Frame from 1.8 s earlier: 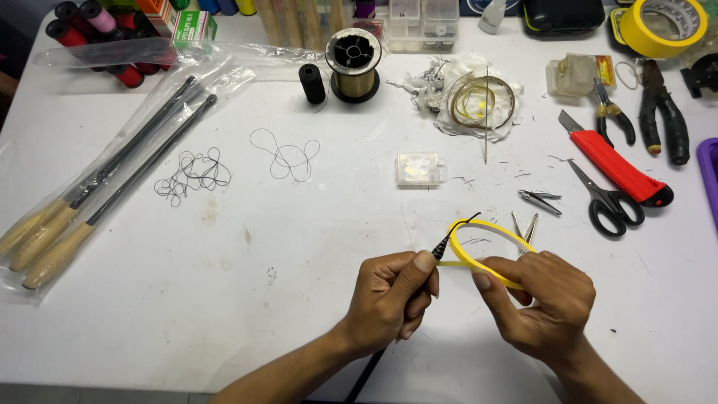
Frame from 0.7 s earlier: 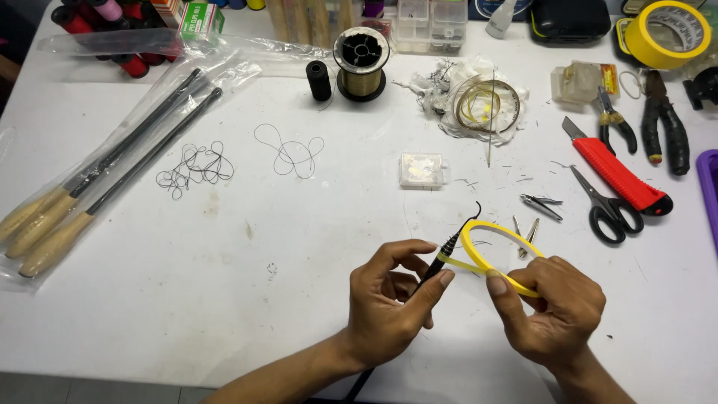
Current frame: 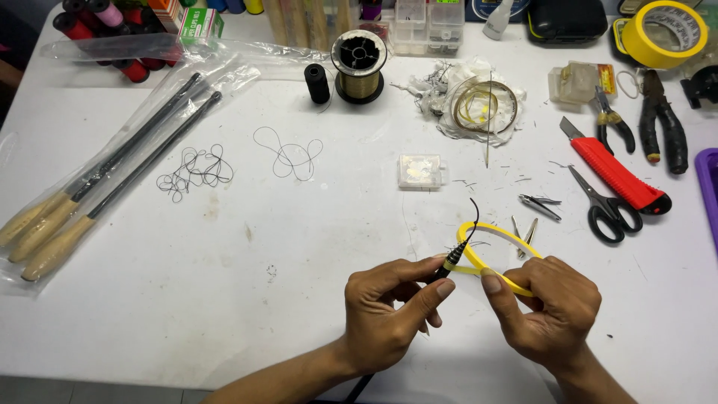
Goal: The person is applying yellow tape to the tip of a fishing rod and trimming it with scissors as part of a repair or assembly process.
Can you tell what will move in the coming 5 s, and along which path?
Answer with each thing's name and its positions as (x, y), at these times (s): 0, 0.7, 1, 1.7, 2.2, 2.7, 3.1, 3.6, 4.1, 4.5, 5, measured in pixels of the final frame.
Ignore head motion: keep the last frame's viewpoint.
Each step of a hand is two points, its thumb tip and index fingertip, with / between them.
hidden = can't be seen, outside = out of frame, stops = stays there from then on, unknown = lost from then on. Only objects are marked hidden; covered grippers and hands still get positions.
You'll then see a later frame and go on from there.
black telescopic fishing rod: (431, 281) (433, 277) (433, 278) (443, 282) (447, 289) (435, 283) (416, 277) (413, 273) (415, 271) (415, 271) (416, 282)
thin yellow tape roll: (501, 259) (502, 265) (501, 265) (497, 265) (487, 269) (480, 271) (457, 264) (440, 270) (441, 272) (438, 280) (443, 286)
left hand: (447, 289)/(446, 262) (445, 282)/(445, 256) (442, 282)/(445, 260) (447, 285)/(458, 287) (446, 288)/(464, 301) (446, 279)/(452, 300) (444, 269)/(439, 271) (442, 269)/(439, 275) (441, 268)/(439, 275) (441, 270)/(438, 277) (445, 279)/(444, 282)
right hand: (492, 273)/(506, 296) (490, 281)/(505, 305) (490, 281)/(506, 305) (485, 281)/(502, 302) (476, 283)/(488, 303) (477, 292)/(484, 309) (466, 282)/(463, 295) (636, 149)/(637, 143) (645, 149)/(643, 147) (609, 228)/(616, 202) (623, 237)/(603, 189)

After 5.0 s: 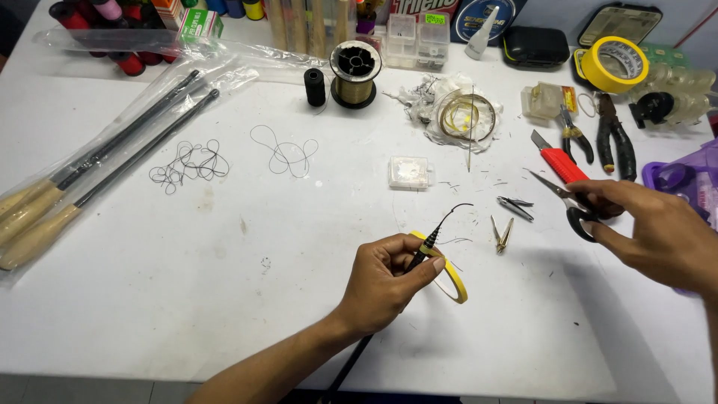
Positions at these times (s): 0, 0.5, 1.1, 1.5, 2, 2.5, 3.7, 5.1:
black telescopic fishing rod: (414, 264) (421, 272) (424, 274) (413, 262) (404, 250) (402, 243) (413, 253) (432, 273)
thin yellow tape roll: (439, 267) (446, 274) (447, 275) (432, 264) (430, 248) (449, 257) (539, 229) (549, 235)
black-handled scissors: (573, 203) (533, 266) (490, 256) (518, 256) (469, 259) (497, 249) (542, 242) (483, 289)
left hand: (441, 260)/(440, 264) (448, 268)/(447, 271) (451, 271)/(448, 278) (441, 259)/(439, 266) (433, 249)/(431, 252) (420, 234)/(419, 224) (428, 247)/(435, 249) (446, 265)/(456, 276)
right hand: (589, 231)/(572, 189) (549, 275)/(517, 243) (526, 243)/(516, 256) (517, 287)/(503, 238) (438, 281)/(450, 250) (465, 271)/(476, 242) (524, 244)/(552, 232) (462, 257)/(448, 252)

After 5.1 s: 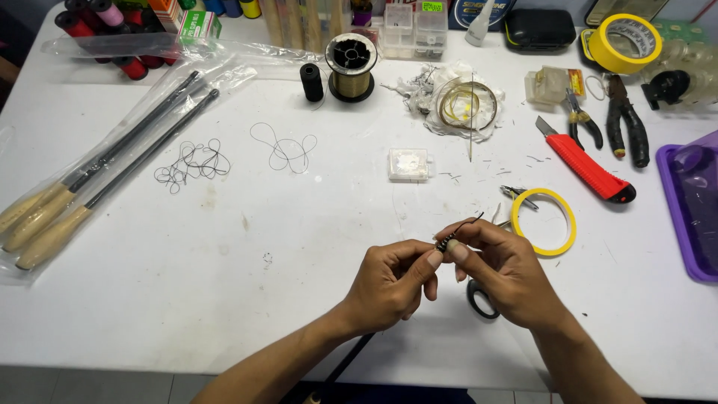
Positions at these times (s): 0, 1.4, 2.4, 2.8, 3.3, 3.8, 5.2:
black telescopic fishing rod: (424, 264) (401, 233) (406, 226) (403, 228) (401, 246) (402, 257) (406, 267)
thin yellow tape roll: (543, 222) (542, 218) (590, 183) (483, 192) (470, 228) (471, 241) (472, 240)
left hand: (437, 256)/(449, 266) (421, 215)/(418, 228) (416, 227)/(416, 220) (414, 231)/(415, 224) (415, 239)/(415, 225) (421, 247)/(421, 214) (426, 252)/(431, 223)
right hand: (454, 247)/(441, 243) (510, 210)/(522, 215) (553, 191)/(568, 205) (499, 205)/(495, 213) (494, 247)/(484, 239) (480, 258)/(478, 251) (478, 258)/(477, 250)

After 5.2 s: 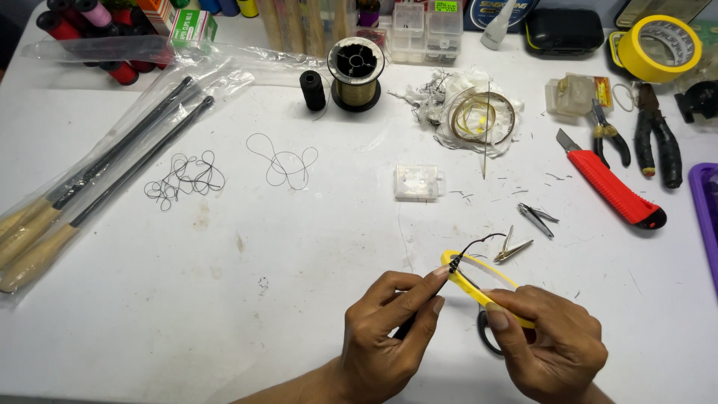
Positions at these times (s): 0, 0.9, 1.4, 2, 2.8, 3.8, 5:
black telescopic fishing rod: (412, 319) (410, 322) (411, 322) (409, 322) (409, 320) (412, 320) (432, 302)
thin yellow tape roll: (488, 290) (487, 289) (489, 289) (488, 288) (489, 289) (487, 278) (496, 277)
left hand: (435, 299)/(441, 270) (434, 298)/(438, 270) (434, 297)/(440, 272) (432, 298)/(441, 271) (435, 296)/(437, 268) (432, 300)/(443, 271) (449, 313)/(438, 290)
right hand: (494, 307)/(492, 295) (494, 308)/(492, 297) (494, 307)/(490, 295) (492, 307)/(489, 295) (494, 307)/(491, 295) (489, 292)/(486, 287) (489, 294)/(498, 311)

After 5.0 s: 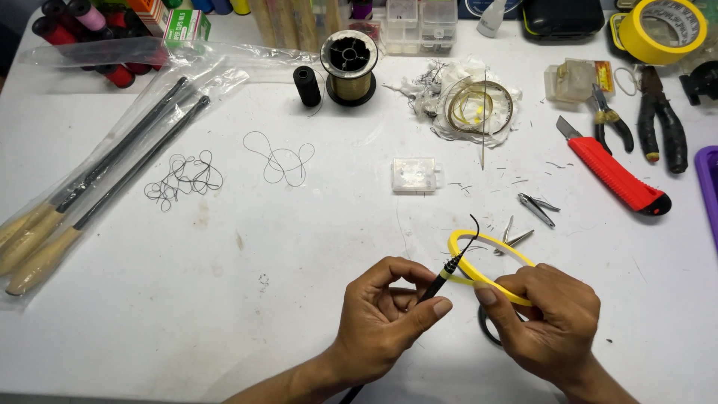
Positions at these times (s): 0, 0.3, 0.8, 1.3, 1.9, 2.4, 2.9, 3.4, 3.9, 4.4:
black telescopic fishing rod: (429, 294) (434, 294) (438, 298) (439, 302) (423, 323) (415, 306) (403, 296) (406, 301) (415, 302) (413, 303)
thin yellow tape roll: (494, 268) (492, 268) (488, 272) (486, 276) (472, 286) (461, 285) (445, 322) (444, 318) (449, 311) (442, 309)
black-handled scissors: (487, 313) (487, 313) (487, 313) (487, 313) (487, 313) (487, 313) (491, 336) (521, 332) (536, 343) (511, 351)
left hand: (445, 305)/(435, 282) (440, 302)/(436, 295) (435, 298)/(454, 300) (444, 307)/(453, 305) (441, 300)/(442, 331) (440, 297)/(439, 297) (434, 295)/(432, 295) (436, 301)/(435, 300) (444, 302)/(446, 298) (445, 301)/(444, 303)
right hand: (486, 285)/(496, 301) (485, 284)/(492, 303) (482, 291)/(486, 308) (476, 293)/(478, 308) (469, 304)/(475, 322) (469, 301)/(465, 318) (499, 330)/(501, 299) (546, 333)/(520, 285) (576, 320)/(529, 267) (591, 319)/(536, 282)

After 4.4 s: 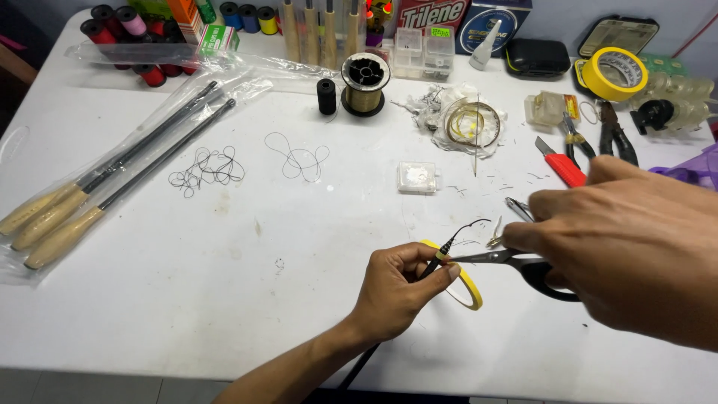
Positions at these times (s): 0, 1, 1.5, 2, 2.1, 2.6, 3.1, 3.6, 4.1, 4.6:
black telescopic fishing rod: (427, 270) (422, 265) (430, 269) (436, 280) (437, 281) (437, 280) (421, 285) (424, 289) (426, 265) (423, 276)
thin yellow tape roll: (453, 275) (450, 272) (505, 213) (490, 220) (492, 218) (511, 199) (482, 213) (494, 211) (502, 225) (489, 262)
black-handled scissors: (524, 264) (529, 288) (533, 306) (533, 306) (533, 306) (533, 306) (533, 306) (533, 306) (533, 306) hidden
left hand: (455, 267)/(454, 270) (454, 264)/(449, 255) (443, 256)/(453, 258) (436, 255)/(457, 268) (437, 254)/(454, 271) (438, 245)/(446, 284) (444, 242)/(452, 268) (457, 255)/(434, 289) (447, 256)/(444, 251) (443, 258)/(440, 244)
right hand: (574, 275)/(530, 251) (468, 287)/(460, 312) (495, 237)/(510, 247) (463, 252)/(496, 251) (467, 251)/(501, 249) (486, 217)/(519, 222) (464, 234)/(493, 233) (472, 234)/(505, 234) (533, 242)/(511, 262) (501, 271)/(487, 276)

